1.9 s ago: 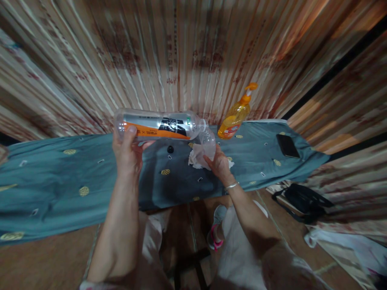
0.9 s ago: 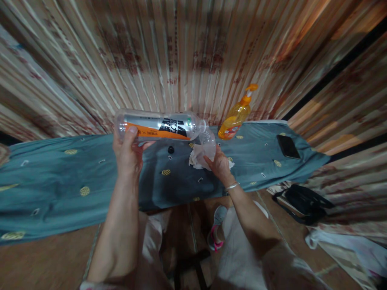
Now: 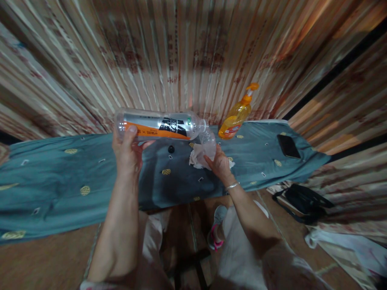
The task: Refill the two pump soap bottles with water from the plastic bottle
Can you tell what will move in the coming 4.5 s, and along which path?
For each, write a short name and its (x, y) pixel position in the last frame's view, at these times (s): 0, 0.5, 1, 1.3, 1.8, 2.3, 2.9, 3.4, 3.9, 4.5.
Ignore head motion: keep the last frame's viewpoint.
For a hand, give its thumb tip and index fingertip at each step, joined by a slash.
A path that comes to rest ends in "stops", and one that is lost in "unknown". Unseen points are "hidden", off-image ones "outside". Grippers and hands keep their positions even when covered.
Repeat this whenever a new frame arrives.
left hand: (137, 126)/(132, 122) (137, 126)/(129, 119) (137, 126)/(128, 117) (136, 126)/(129, 119) (136, 127)/(128, 118) (136, 127)/(127, 118) (134, 127)/(126, 119) (135, 127)/(127, 119) (135, 127)/(125, 117) (134, 128)/(123, 115)

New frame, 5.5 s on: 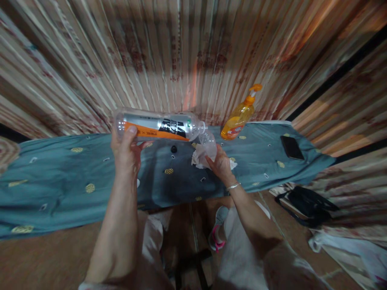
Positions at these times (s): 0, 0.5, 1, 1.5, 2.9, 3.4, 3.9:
left hand: (137, 128)/(126, 115) (137, 128)/(128, 117) (137, 128)/(126, 114) (137, 128)/(119, 110) (137, 127)/(125, 113) (137, 127)/(124, 115) (135, 127)/(125, 122)

